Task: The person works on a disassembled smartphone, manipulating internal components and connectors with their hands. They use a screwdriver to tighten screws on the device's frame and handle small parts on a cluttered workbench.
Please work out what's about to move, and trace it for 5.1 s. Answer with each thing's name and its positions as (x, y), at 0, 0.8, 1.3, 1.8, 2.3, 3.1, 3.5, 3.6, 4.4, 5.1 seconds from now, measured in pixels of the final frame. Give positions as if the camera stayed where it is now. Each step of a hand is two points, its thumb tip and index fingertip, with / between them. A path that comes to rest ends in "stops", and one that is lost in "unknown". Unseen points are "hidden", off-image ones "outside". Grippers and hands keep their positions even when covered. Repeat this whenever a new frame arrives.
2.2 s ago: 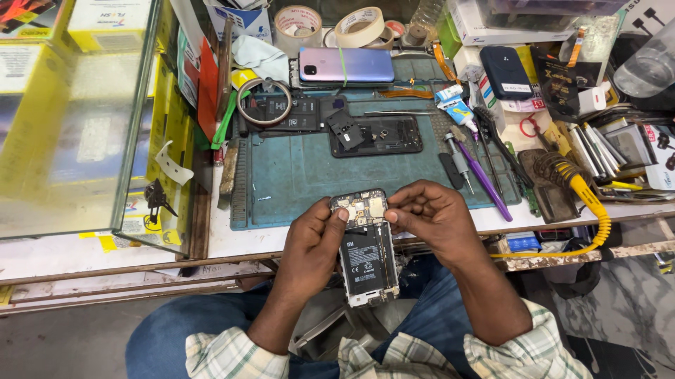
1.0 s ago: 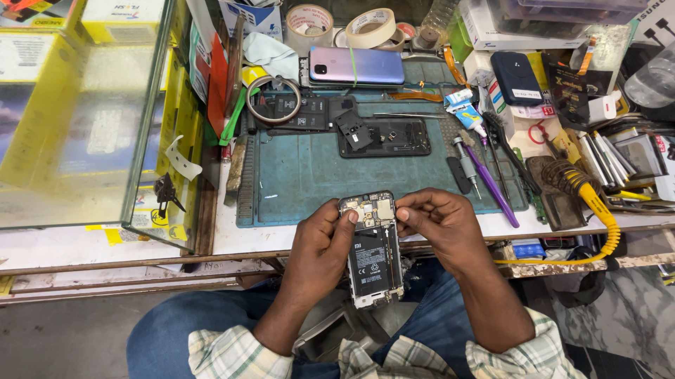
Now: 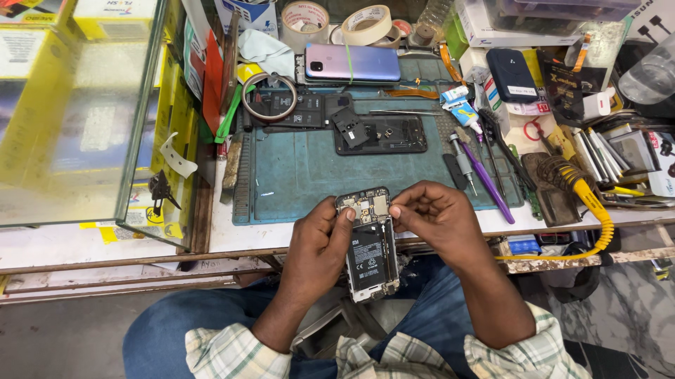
disassembled smartphone with exposed battery: (368, 244) (370, 245) (373, 246) (375, 247) (376, 251) (370, 261) (368, 259) (367, 257) (373, 255) (376, 255)
left hand: (352, 211)/(354, 220) (358, 219)/(355, 224) (363, 225)/(361, 225) (366, 229)/(364, 224) (372, 234)/(368, 223) (376, 238)/(369, 234) (370, 232)/(362, 228) (368, 232)/(362, 227) (374, 238)/(365, 231) (378, 241)/(368, 228)
right hand: (396, 211)/(395, 205) (397, 213)/(397, 211) (400, 216)/(400, 212) (402, 218)/(404, 214) (409, 223)/(412, 216) (402, 237)/(405, 228) (400, 233)/(399, 223) (400, 231)/(398, 222) (404, 228)/(403, 222) (402, 230)/(409, 225)

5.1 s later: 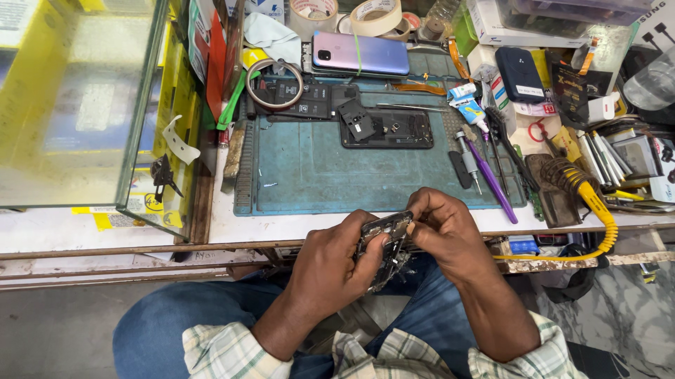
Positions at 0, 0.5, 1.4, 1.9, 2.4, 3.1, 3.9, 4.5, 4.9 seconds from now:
disassembled smartphone with exposed battery: (380, 253) (368, 256) (373, 246) (371, 251) (376, 253) (378, 255) (378, 245) (371, 231) (371, 230)
left hand: (384, 239)/(374, 225) (367, 217)/(366, 216) (364, 220)/(362, 220) (374, 218)/(370, 216) (365, 214)/(361, 221) (368, 216)/(367, 223) (351, 215)/(353, 221) (339, 204)/(341, 209) (339, 203)/(342, 208)
right hand: (406, 228)/(413, 223) (405, 215)/(397, 210) (389, 246)/(389, 200) (382, 252)/(375, 203) (380, 250)/(375, 204) (380, 250)/(373, 210) (420, 258)/(416, 198) (414, 233)/(409, 198) (415, 232)/(410, 194)

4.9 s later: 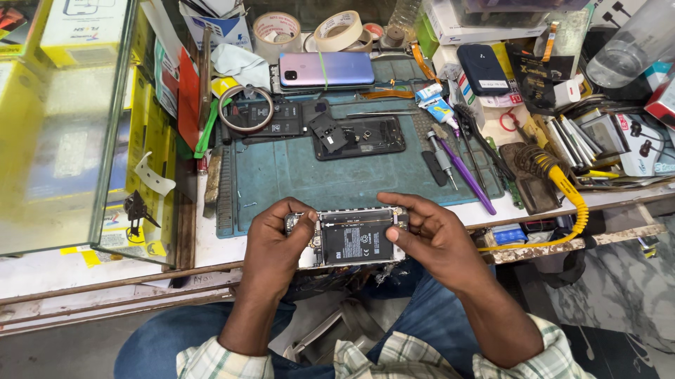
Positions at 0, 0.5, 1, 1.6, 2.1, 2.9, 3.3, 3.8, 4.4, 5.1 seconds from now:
left hand: (314, 216)/(317, 221) (318, 216)/(318, 222) (319, 215)/(320, 222) (319, 216)/(314, 228) (330, 216)/(312, 231) (330, 220)/(314, 232) (331, 219)/(313, 231) (330, 216)/(313, 229) (331, 210)/(316, 222) (330, 208)/(316, 219)
right hand: (389, 235)/(381, 199) (399, 215)/(382, 198) (400, 213)/(383, 195) (398, 223)/(383, 202) (396, 223)/(380, 203) (361, 240)/(349, 211) (360, 237)/(343, 221) (381, 233)/(370, 220) (397, 224)/(385, 216) (393, 225)/(384, 214)

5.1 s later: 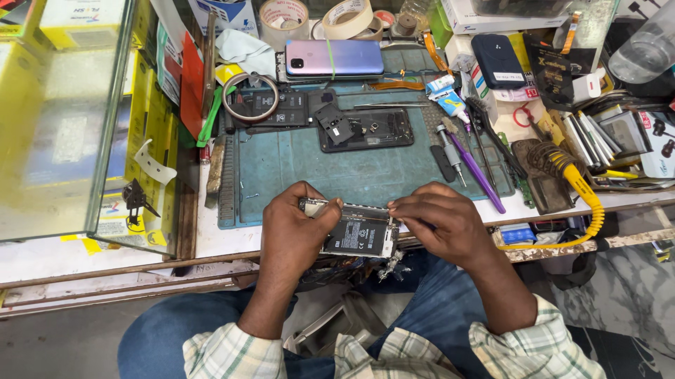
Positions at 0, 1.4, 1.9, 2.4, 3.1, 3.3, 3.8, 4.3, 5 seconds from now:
disassembled smartphone with exposed battery: (349, 227) (348, 231) (347, 230) (343, 221) (334, 223) (336, 225) stops
left hand: (339, 202)/(324, 212) (343, 209)/(324, 218) (341, 209)/(327, 215) (330, 197)/(324, 197) (329, 191)/(317, 187) (329, 193)/(318, 190) (333, 194)/(323, 195) (330, 199)/(322, 194) (325, 197)/(320, 193)
right hand: (403, 221)/(395, 210) (360, 210)/(359, 210) (360, 210)/(358, 210) (364, 203)/(361, 203) (357, 206)/(356, 206) (353, 206)/(350, 201) (346, 199)/(339, 190) stops

